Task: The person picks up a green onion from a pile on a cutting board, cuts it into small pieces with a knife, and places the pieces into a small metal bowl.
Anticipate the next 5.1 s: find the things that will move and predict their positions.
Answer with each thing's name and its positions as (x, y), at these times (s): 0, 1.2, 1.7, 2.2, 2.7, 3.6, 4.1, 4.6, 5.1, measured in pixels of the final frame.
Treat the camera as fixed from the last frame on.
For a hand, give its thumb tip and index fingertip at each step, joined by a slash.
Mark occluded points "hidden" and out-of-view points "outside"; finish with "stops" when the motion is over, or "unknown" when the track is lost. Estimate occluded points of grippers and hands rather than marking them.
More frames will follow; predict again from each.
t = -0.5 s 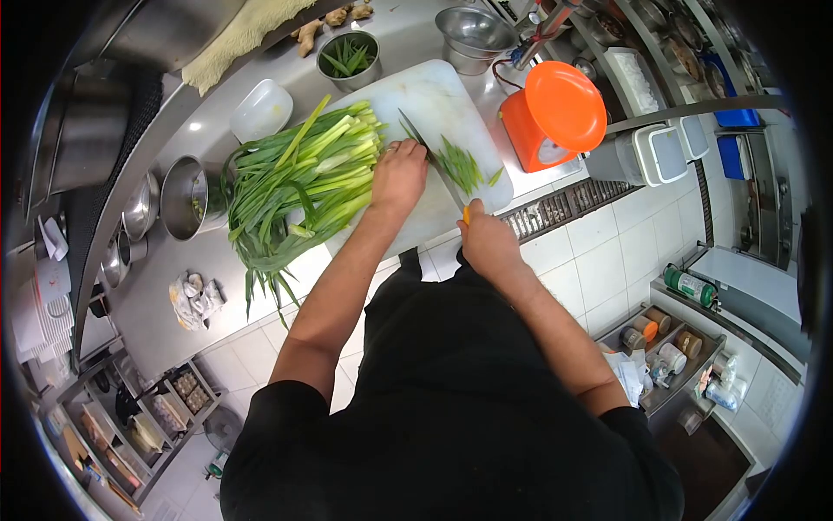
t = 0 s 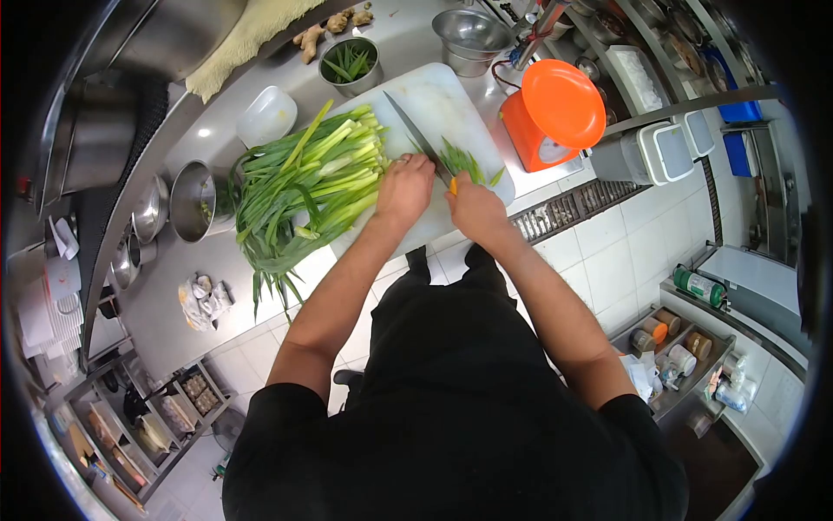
knife with orange handle: (431, 152) (429, 154) (479, 169) (529, 249) (495, 231) (416, 101) (473, 152) (484, 174) (479, 173)
sliced green onion pieces: (462, 163) (462, 163) (462, 163) (464, 165) (459, 158) (347, 53) (363, 56) hidden hidden
left hand: (428, 178)/(430, 168) (422, 162)/(421, 157) (419, 171)/(415, 163) (446, 159)/(432, 159) (471, 173)/(447, 162) (353, 59)/(341, 48) (354, 70)/(362, 60) (351, 64)/(346, 52) (225, 186)/(231, 182)
right hand: (449, 197)/(463, 189) (444, 199)/(459, 192) (497, 218)/(511, 211) (534, 289)/(542, 301) (502, 265)/(514, 272) (425, 136)/(446, 144) (480, 195)/(498, 205) (494, 216)/(510, 216) (489, 213)/(507, 211)

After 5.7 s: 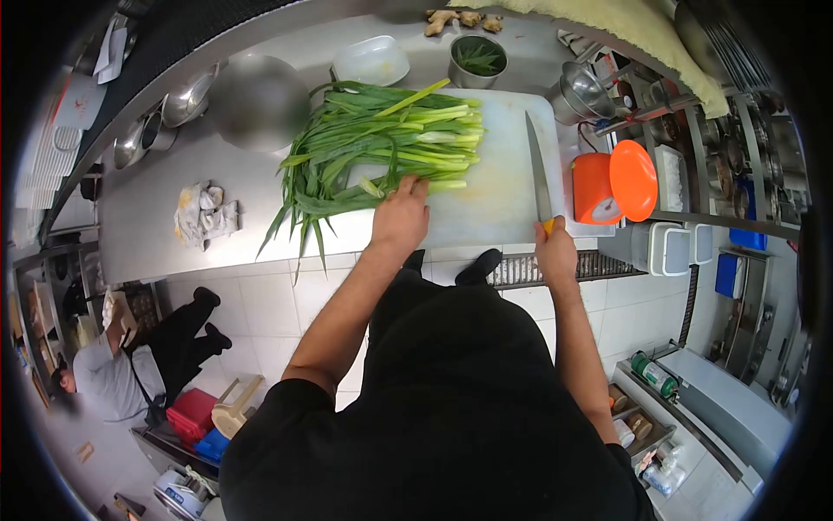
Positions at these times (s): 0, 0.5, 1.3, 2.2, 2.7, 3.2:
left hand: (424, 207)/(425, 184) (426, 223)/(430, 202) (428, 210)/(428, 189) (428, 193)/(429, 174) (432, 192)/(429, 174) (425, 173)/(424, 162)

